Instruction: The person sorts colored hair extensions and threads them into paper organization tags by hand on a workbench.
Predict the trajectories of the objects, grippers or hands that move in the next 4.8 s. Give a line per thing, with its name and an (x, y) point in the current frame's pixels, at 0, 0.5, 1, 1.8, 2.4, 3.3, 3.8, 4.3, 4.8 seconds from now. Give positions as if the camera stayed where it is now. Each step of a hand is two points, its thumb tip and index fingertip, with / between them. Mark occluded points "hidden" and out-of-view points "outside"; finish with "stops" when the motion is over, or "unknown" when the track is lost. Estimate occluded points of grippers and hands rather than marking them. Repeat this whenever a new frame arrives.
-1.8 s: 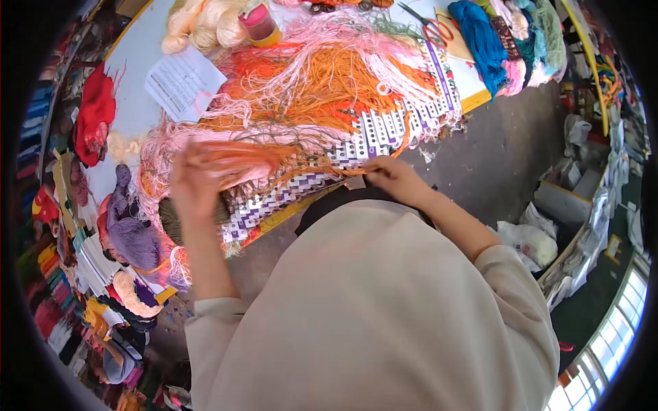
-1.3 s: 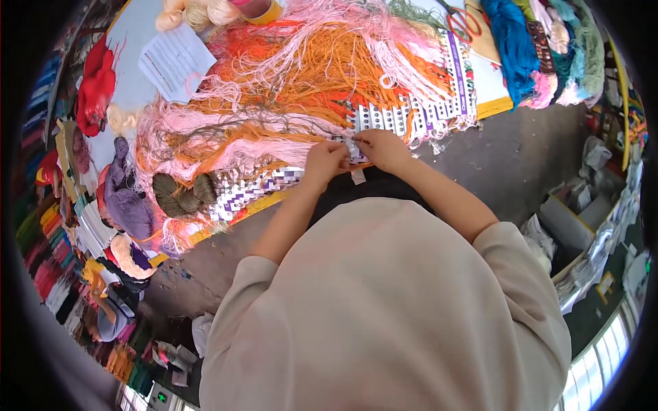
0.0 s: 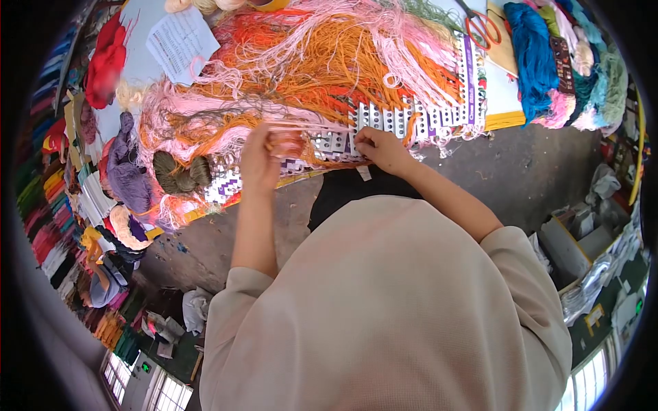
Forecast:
bunch of orange and pink threads: (228, 142) (167, 165) (191, 149) (246, 127) (229, 133) (223, 136) (255, 135) (139, 169) (213, 142)
left hand: (264, 126)/(268, 128) (101, 204)/(102, 204) (211, 135)/(232, 123) (349, 120)/(341, 121) (286, 112)/(288, 115) (267, 109)/(269, 113) (223, 141)/(221, 123) (70, 240)/(70, 233) (309, 119)/(312, 115)
right hand: (360, 147)/(359, 143) (358, 147)/(358, 144) (358, 147)/(358, 144) (361, 145)/(360, 143) (358, 143)/(356, 142) (357, 144)/(357, 142) (358, 143)/(356, 142) (354, 144)/(355, 142) (351, 125)/(346, 112)

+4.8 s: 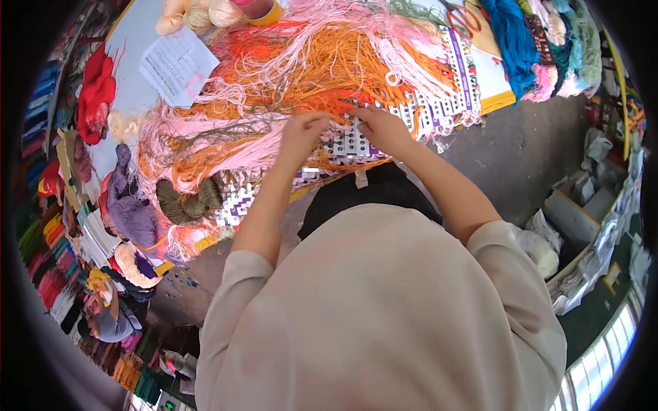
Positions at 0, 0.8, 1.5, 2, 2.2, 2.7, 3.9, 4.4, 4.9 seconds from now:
bunch of orange and pink threads: (226, 156) (246, 148) (248, 146) (245, 145) (245, 145) (245, 144) (277, 138) (291, 131) (290, 131)
white and purple perforated thread card: (352, 136) (354, 131) (356, 129) (355, 129) (355, 129) (356, 128) (387, 125) (402, 123) (398, 120)
left hand: (323, 123)/(324, 119) (336, 139)/(328, 139) (325, 118)/(324, 124) (326, 116)/(324, 122) (326, 115)/(324, 121) (326, 116)/(323, 120) (384, 121)/(379, 123) (399, 118)/(392, 120) (386, 104)/(378, 108)
right hand: (363, 125)/(356, 113) (368, 113)/(356, 102) (368, 113)/(357, 101) (369, 114)/(357, 101) (369, 114)/(357, 102) (369, 114)/(357, 102) (403, 117)/(399, 114) (411, 114)/(408, 112) (408, 121)/(406, 117)

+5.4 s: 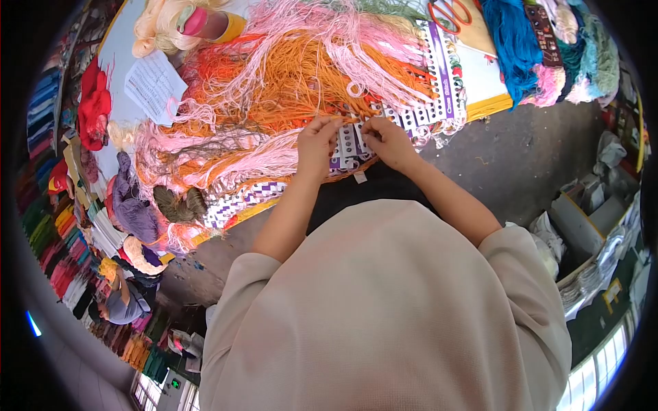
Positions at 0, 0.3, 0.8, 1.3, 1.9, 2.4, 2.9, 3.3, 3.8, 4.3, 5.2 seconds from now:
bunch of orange and pink threads: (245, 158) (240, 159) (171, 178) (182, 193) (209, 173) (220, 170) (256, 145) (263, 143) (264, 142) (249, 145) (227, 148)
white and purple perforated thread card: (357, 140) (355, 141) (350, 141) hidden hidden hidden (367, 136) (372, 130) (372, 135) (365, 138) (357, 140)
left hand: (339, 123)/(340, 123) (327, 124)/(331, 125) (98, 221)/(102, 215) (182, 159)/(226, 136) (263, 135)/(311, 129) (256, 137)/(294, 118) (349, 136)/(353, 137) (370, 136)/(366, 135) (367, 117)/(360, 118) (320, 118)/(321, 117) (176, 165)/(174, 150)
right hand: (366, 138)/(366, 133) (365, 138)/(366, 133) (363, 137)/(364, 133) (362, 139)/(362, 132) (315, 129)/(318, 125) (323, 173)/(323, 157) (377, 135)/(375, 127) (380, 132)/(379, 123) (379, 134)/(379, 126) (377, 132)/(377, 126) (372, 132)/(368, 128)

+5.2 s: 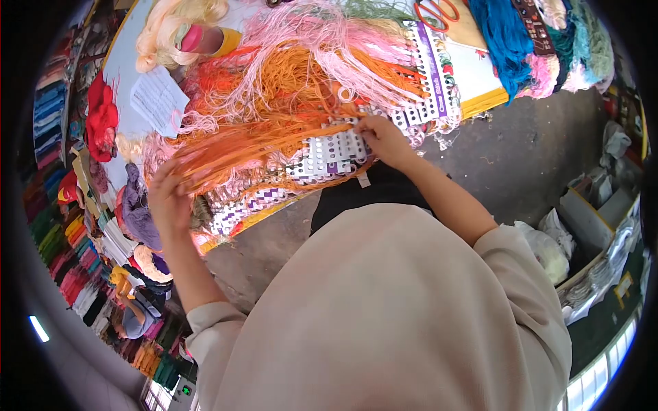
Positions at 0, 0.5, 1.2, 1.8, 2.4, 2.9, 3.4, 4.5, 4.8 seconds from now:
bunch of orange and pink threads: (226, 156) (223, 159) (191, 146) (261, 145) (264, 142) (254, 139) (297, 134) (215, 169) (221, 170)
white and purple perforated thread card: (352, 144) (351, 144) (365, 136) (376, 130) (376, 133) (367, 136) (366, 137) (315, 155) (313, 158)
left hand: (179, 173)/(177, 159) (173, 165)/(169, 160) (132, 187)/(139, 175) (376, 132)/(373, 133) (369, 117)/(364, 118) (344, 121)/(346, 122) (266, 119)/(271, 114) (292, 171)/(294, 169) (309, 172)/(305, 172)
right hand: (365, 135)/(361, 131) (366, 132)/(362, 131) (385, 126)/(383, 120) (383, 126)/(382, 121) (383, 126)/(385, 123) (382, 125)/(383, 122) (384, 123)/(383, 122) (317, 122)/(313, 108) (322, 158)/(322, 154)

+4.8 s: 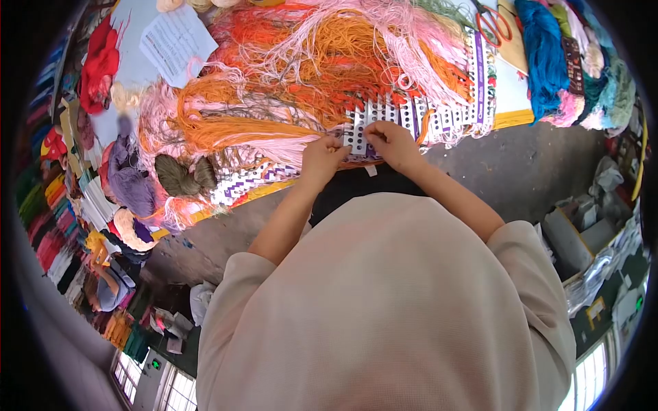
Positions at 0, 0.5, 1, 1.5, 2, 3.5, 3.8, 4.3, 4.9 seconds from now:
bunch of orange and pink threads: (245, 132) (241, 136) (228, 139) (232, 135) (222, 145) (205, 188) (240, 187) (183, 170) (230, 147)
white and purple perforated thread card: (355, 136) (349, 143) (340, 144) (346, 144) (351, 136) hidden hidden hidden hidden
left hand: (348, 150)/(341, 149) (349, 150)/(347, 153) (327, 136)/(330, 137) (338, 136)/(341, 141) (305, 128)/(308, 128) (276, 190)/(284, 191) (223, 175)/(235, 173) (141, 187)/(145, 185) (323, 135)/(321, 127)
right hand: (369, 137)/(368, 134) (359, 141)/(358, 136) (355, 150)/(356, 145) (357, 149)/(358, 142) (363, 143)/(365, 138) (290, 197)/(290, 189) (376, 195)/(374, 198) (565, 314)/(563, 312) (407, 155)/(405, 153)

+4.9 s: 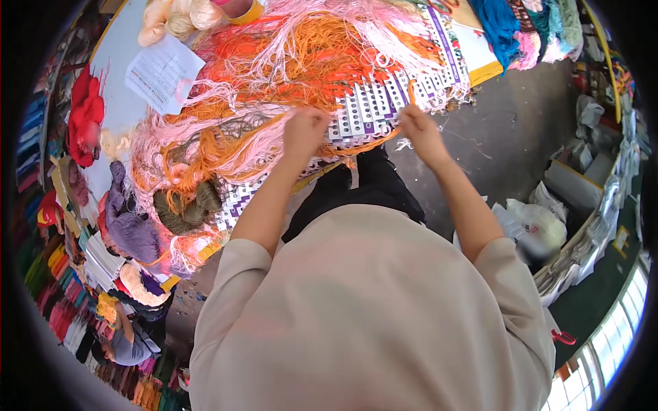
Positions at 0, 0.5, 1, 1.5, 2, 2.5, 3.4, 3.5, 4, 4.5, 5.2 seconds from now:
bunch of orange and pink threads: (231, 152) (244, 142) (249, 137) (247, 137) (253, 147) (206, 161) (199, 166) (149, 194) (186, 196) (258, 155) (247, 138)
left hand: (321, 122)/(317, 116) (330, 127)/(330, 133) (347, 125)/(351, 126) (339, 120)/(346, 117) (221, 137)/(225, 138) (265, 138)/(268, 136) (130, 188)/(134, 181) (89, 240)/(90, 243) (206, 153)/(236, 133) (206, 150)/(226, 138) (343, 114)/(343, 119)
right hand: (405, 118)/(402, 118) (350, 119)/(352, 117) (352, 120)/(355, 116) (351, 122)/(349, 118) (349, 130)/(349, 117) (349, 129)/(352, 119) (350, 127)/(352, 120) (349, 126)/(351, 119) (317, 136)/(315, 122) (455, 90)/(444, 93) (353, 112)/(353, 110)

